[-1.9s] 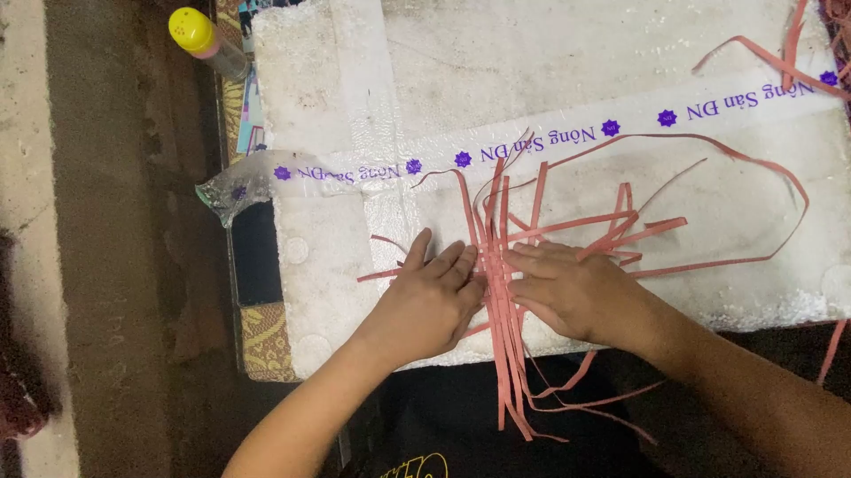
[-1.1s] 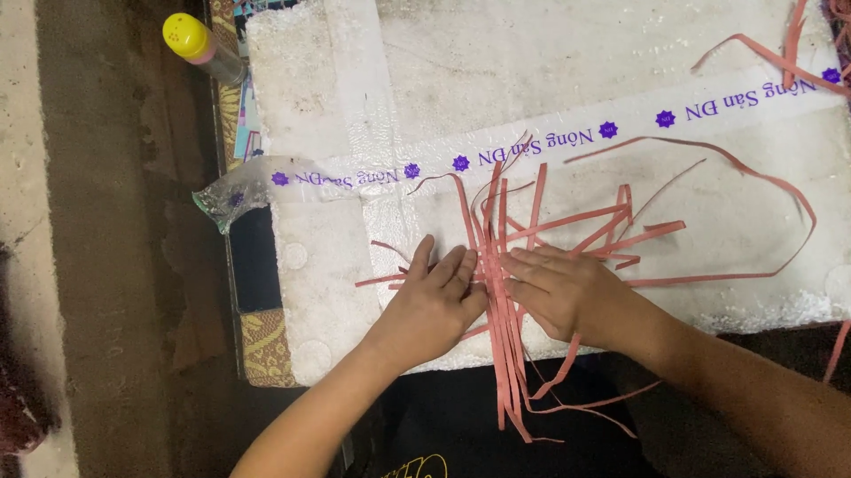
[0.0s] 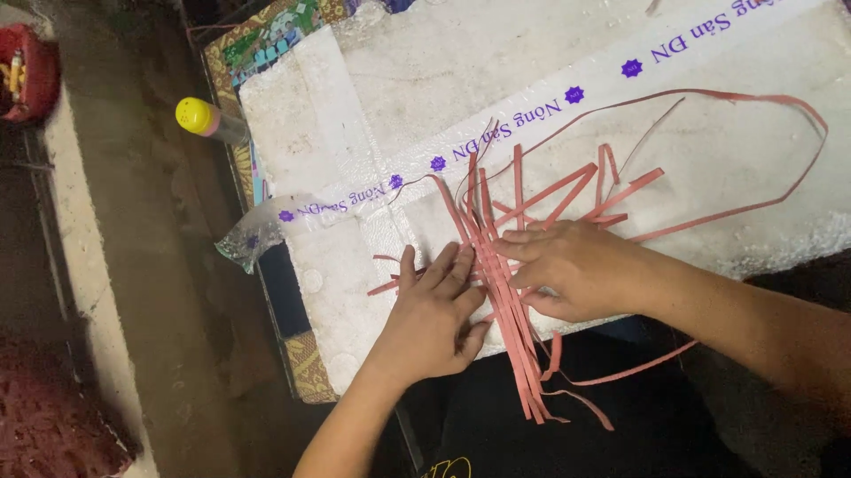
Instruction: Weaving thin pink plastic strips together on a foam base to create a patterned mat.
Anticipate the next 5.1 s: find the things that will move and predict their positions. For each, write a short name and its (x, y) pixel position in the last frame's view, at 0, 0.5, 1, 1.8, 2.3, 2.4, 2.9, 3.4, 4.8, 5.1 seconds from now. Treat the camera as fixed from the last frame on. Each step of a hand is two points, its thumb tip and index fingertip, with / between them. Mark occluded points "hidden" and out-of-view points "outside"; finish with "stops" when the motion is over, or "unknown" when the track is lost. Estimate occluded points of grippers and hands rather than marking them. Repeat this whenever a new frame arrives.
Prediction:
left hand: (486, 328)/(484, 296) (481, 321)/(482, 298) (475, 313)/(482, 301) (481, 301)/(479, 294) (501, 289)/(486, 250) stops
right hand: (527, 299)/(516, 287) (522, 297)/(515, 288) (523, 297)/(515, 288) (520, 291)/(518, 287) (513, 294)/(507, 278) (518, 293)/(506, 265) (517, 216)/(532, 232) (534, 231)/(529, 201) (504, 231)/(500, 228) (503, 235)/(499, 231)

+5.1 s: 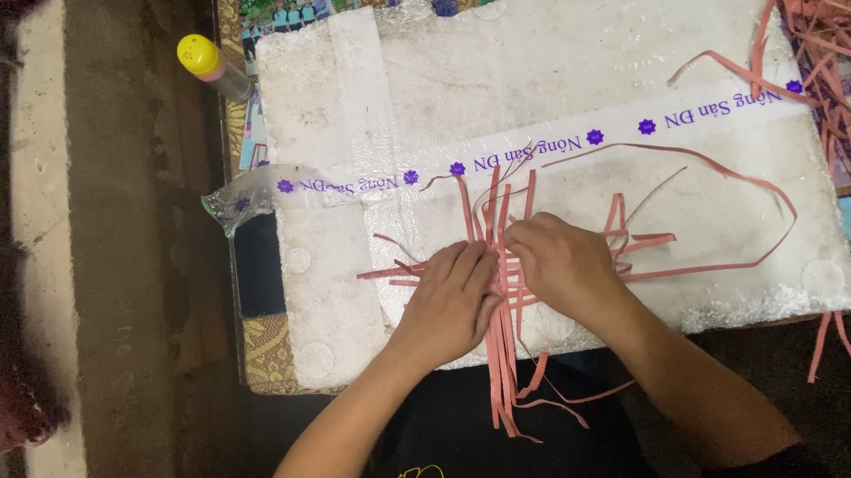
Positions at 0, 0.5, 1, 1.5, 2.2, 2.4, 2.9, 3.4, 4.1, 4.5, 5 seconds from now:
right hand: (513, 245)/(507, 242) (514, 245)/(514, 251) (528, 268)/(526, 246) (535, 296)/(524, 248) (524, 295)/(508, 232) (525, 294)/(509, 230) (518, 302)/(496, 229) (513, 295)/(501, 267) (519, 311)/(527, 288) (516, 315)/(519, 290) (520, 317)/(516, 293)

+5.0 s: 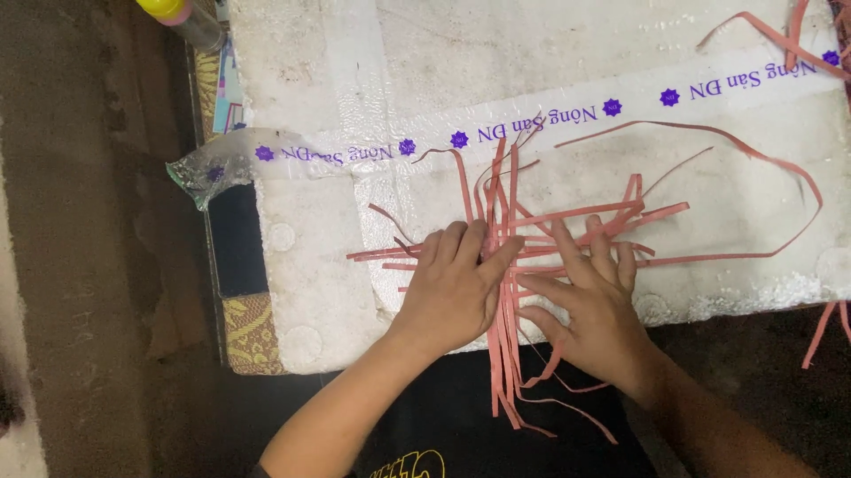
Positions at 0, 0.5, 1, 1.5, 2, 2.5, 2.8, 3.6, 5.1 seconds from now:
left hand: (497, 275)/(515, 243) (497, 279)/(513, 245) (497, 272)/(509, 244) (502, 273)/(495, 238) (498, 277)/(496, 244) (495, 289)/(494, 272) (495, 291)/(492, 280) (498, 290)/(492, 284) (512, 303)/(516, 274)
right hand: (522, 307)/(519, 281) (520, 258)/(514, 233) (522, 258)/(513, 238) (532, 257)/(517, 240) (523, 272)/(517, 240) (530, 282)/(516, 240) (527, 280)/(517, 238) (528, 280)/(518, 239) (639, 261)/(637, 212)

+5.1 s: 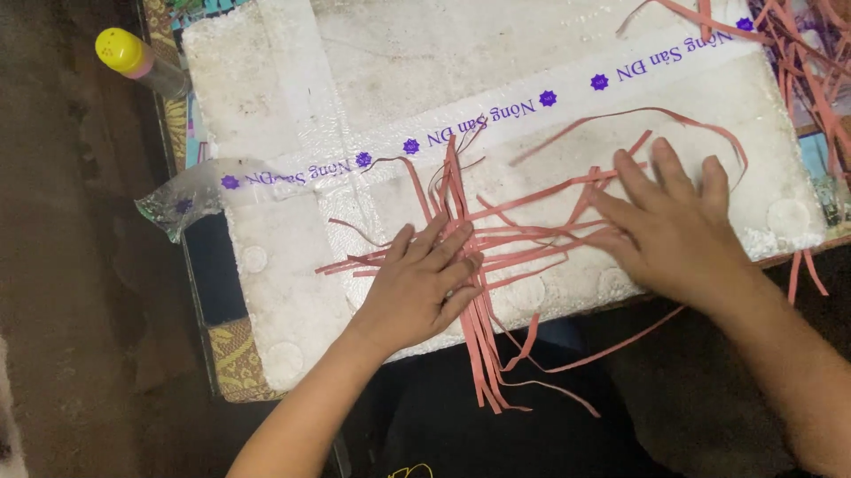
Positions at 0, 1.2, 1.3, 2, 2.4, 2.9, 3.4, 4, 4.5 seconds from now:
left hand: (476, 292)/(478, 263) (478, 291)/(473, 268) (477, 292)/(474, 268) (474, 289)/(477, 263) (475, 292)/(477, 264) (473, 291)/(476, 264) (444, 318)/(467, 269) (437, 312)/(471, 262) (439, 311)/(475, 261)
right hand: (591, 236)/(585, 191) (527, 236)/(538, 239) (531, 231)/(543, 243) (555, 279)/(547, 266) (550, 293)/(557, 289) (549, 289)/(570, 298) (514, 286)/(524, 296) (496, 304)/(498, 299) (496, 308)/(500, 295)

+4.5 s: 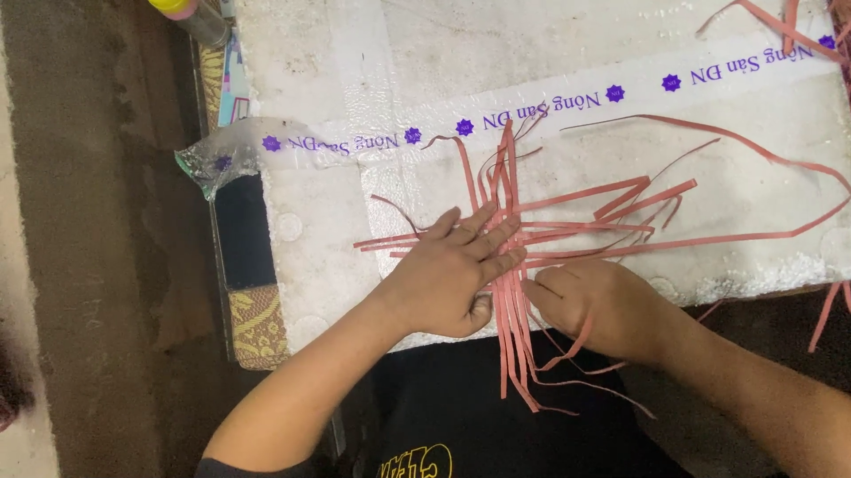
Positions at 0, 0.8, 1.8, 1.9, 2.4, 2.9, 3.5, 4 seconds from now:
left hand: (479, 302)/(520, 255) (481, 295)/(520, 255) (481, 288)/(518, 256) (481, 289)/(518, 255) (481, 289)/(517, 254) (483, 287)/(514, 257) (511, 280)/(508, 269) (526, 289)/(532, 260)
right hand: (534, 305)/(538, 293) (538, 305)/(531, 298) (528, 286)/(522, 273) (527, 290)/(524, 274) (527, 284)/(526, 276) (532, 275)/(533, 277) (528, 269)/(541, 276) (603, 266)/(608, 255)

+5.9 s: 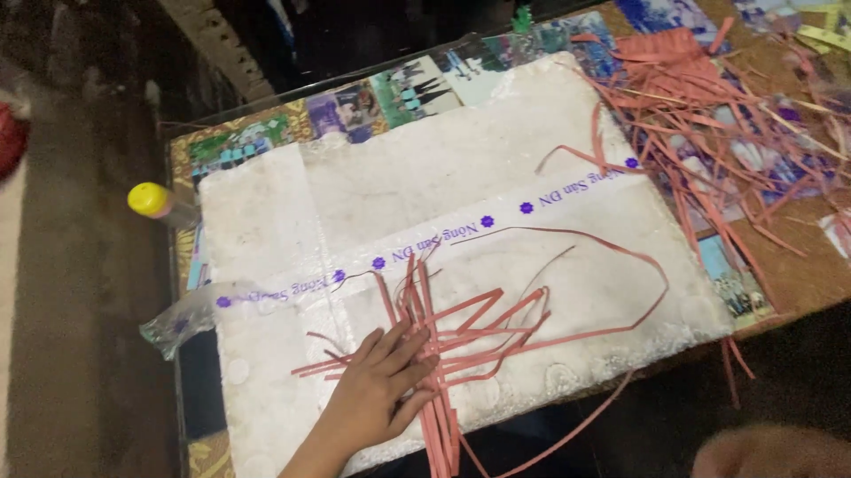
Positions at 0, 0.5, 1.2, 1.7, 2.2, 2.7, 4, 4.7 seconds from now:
wide pink plastic strip: hidden hidden (711, 93) (785, 45) (739, 150) (739, 150) (739, 150) hidden
long pink plastic strip: hidden hidden hidden hidden hidden hidden (777, 102) (732, 100)
left hand: (435, 392)/(439, 364) (431, 398)/(432, 367) (431, 397)/(434, 366) (430, 398)/(435, 368) (430, 399)/(434, 368) (431, 399)/(435, 367) (431, 403)/(434, 369) (446, 335)/(454, 298)
right hand: outside/(848, 358) (688, 186)/(685, 174) (739, 123)/(742, 116) (819, 103)/(817, 93) (763, 153)/(774, 143) (641, 177)/(629, 176) (842, 95)/(833, 100) (787, 104)/(784, 107)

